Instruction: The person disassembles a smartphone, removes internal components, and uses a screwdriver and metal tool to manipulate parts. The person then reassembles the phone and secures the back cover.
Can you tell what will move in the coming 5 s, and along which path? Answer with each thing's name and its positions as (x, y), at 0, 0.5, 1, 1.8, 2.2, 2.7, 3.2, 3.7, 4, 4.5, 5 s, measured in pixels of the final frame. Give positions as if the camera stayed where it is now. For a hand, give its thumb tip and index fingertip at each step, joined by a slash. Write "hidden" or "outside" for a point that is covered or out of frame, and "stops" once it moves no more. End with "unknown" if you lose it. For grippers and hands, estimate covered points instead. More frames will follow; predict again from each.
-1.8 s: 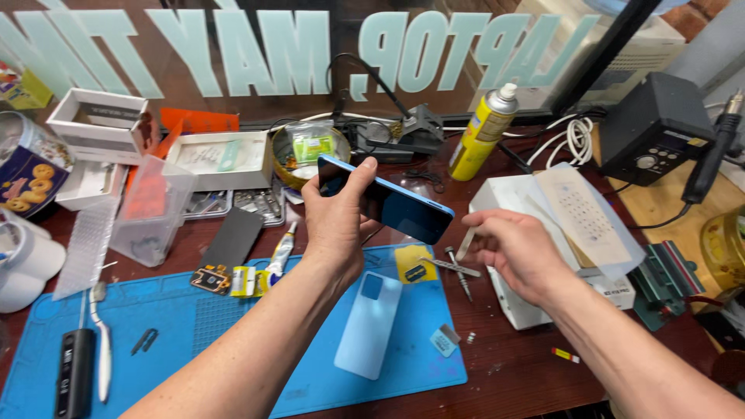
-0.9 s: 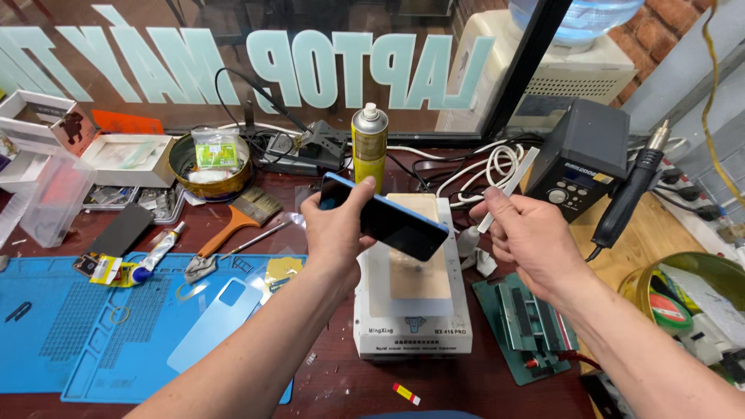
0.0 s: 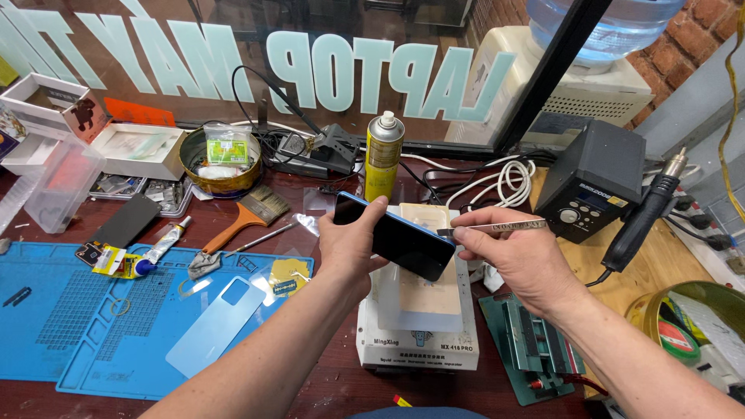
blue-framed smartphone: (395, 235) (396, 235) (394, 236) (390, 235) (394, 234) (401, 232) (393, 232) (394, 231) (395, 230) (407, 230) (407, 216)
flat metal blade tool: (494, 228) (497, 229) (487, 244) (465, 254) (462, 253) (464, 202) (440, 235) (438, 223) (442, 235) (450, 180) (475, 163)
left hand: (385, 202)/(350, 211) (386, 201)/(350, 210) (386, 203)/(350, 212) (383, 205)/(347, 213) (387, 203)/(348, 208) (398, 199)/(352, 200) (391, 200)/(350, 203) (394, 198)/(352, 207) (351, 171)/(370, 189) (366, 174)/(366, 193) (389, 180)/(375, 176)
right hand: (462, 234)/(456, 226) (465, 235)/(461, 230) (454, 247)/(452, 241) (444, 246)/(443, 238) (436, 241)/(439, 231) (427, 218)/(429, 219) (417, 234)/(417, 223) (415, 217)/(416, 212) (417, 228)/(415, 216) (412, 196)/(413, 194) (432, 169)/(427, 165)

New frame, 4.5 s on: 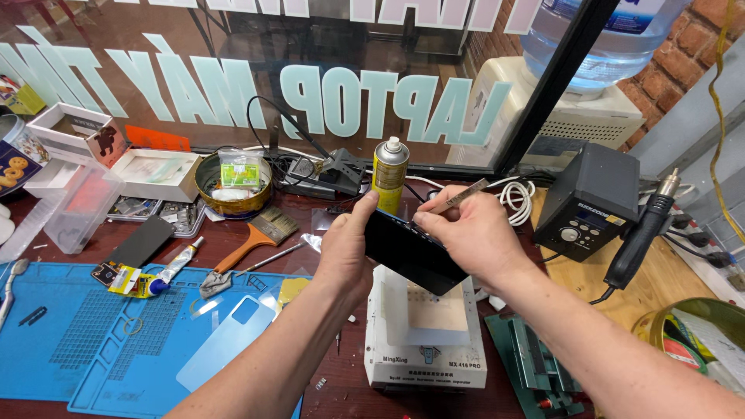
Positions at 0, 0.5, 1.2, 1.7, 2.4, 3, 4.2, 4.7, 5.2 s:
blue-framed smartphone: (412, 249) (412, 236) (410, 236) (403, 235) (431, 231) (431, 226) (435, 234) (436, 233) (441, 224)
flat metal blade tool: (452, 201) (474, 186) (463, 192) (446, 203) (508, 201) (534, 181) (508, 219) (536, 190) (532, 169)
left hand: (372, 196)/(373, 215) (394, 202)/(381, 199) (394, 203)/(382, 201) (391, 202)/(375, 203) (447, 208)/(417, 196) (459, 206)/(427, 187) (470, 208)/(433, 201) (436, 208)/(430, 204) (451, 200)/(448, 202)
right hand: (417, 217)/(417, 215) (434, 191)/(430, 187) (422, 198)/(419, 196) (414, 201)/(415, 196) (471, 204)/(472, 201) (506, 175)/(502, 175) (472, 201)/(474, 195) (494, 200)/(494, 199) (488, 175)/(484, 174)

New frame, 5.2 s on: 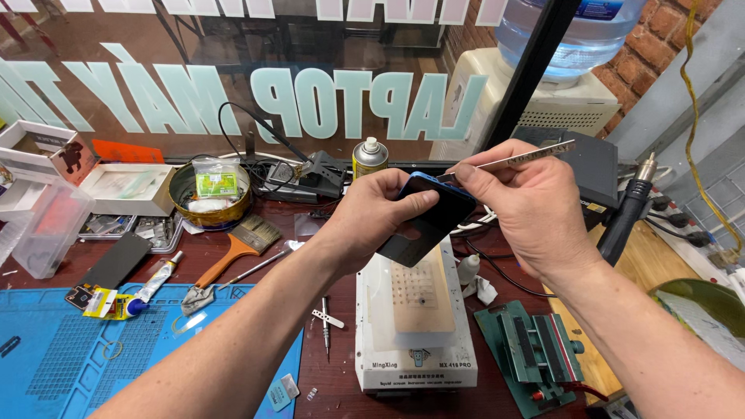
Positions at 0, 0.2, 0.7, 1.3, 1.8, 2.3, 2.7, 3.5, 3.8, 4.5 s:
blue-framed smartphone: (424, 221) (427, 223) (418, 229) (416, 236) (393, 248) (392, 249) (392, 251) (405, 255) (406, 255) (412, 256)
flat metal blade tool: (510, 162) (510, 169) (494, 216) (505, 214) (511, 245) (506, 252) (484, 272) (476, 246) (465, 255) (457, 226)
left hand: (433, 197)/(430, 198) (438, 202)/(434, 202) (440, 208)/(433, 211) (449, 225)/(431, 221) (434, 265)/(428, 251) (434, 266)/(428, 251) (436, 267)/(427, 251) (420, 268)/(412, 247) (425, 265)/(419, 244) (405, 246)/(386, 229)
right hand: (466, 170)/(463, 168) (464, 178)/(461, 176) (455, 206)/(458, 196) (467, 208)/(469, 203) (477, 244)/(475, 244) (472, 249)/(471, 250) (458, 259)/(461, 251) (457, 245)/(461, 242) (446, 251)/(449, 248) (426, 237)/(428, 238)

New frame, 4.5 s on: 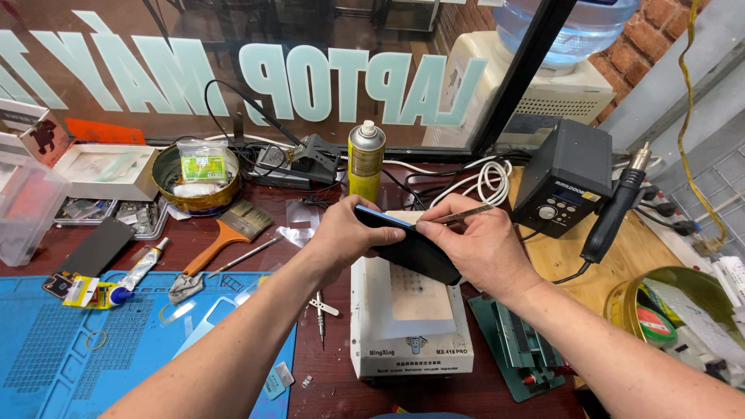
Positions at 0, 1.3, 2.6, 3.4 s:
flat metal blade tool: (458, 215) (423, 187) (437, 195) (410, 221)
right hand: (425, 227)/(427, 227) (391, 203)/(391, 204) (407, 210)/(407, 210) (392, 221)/(390, 213)

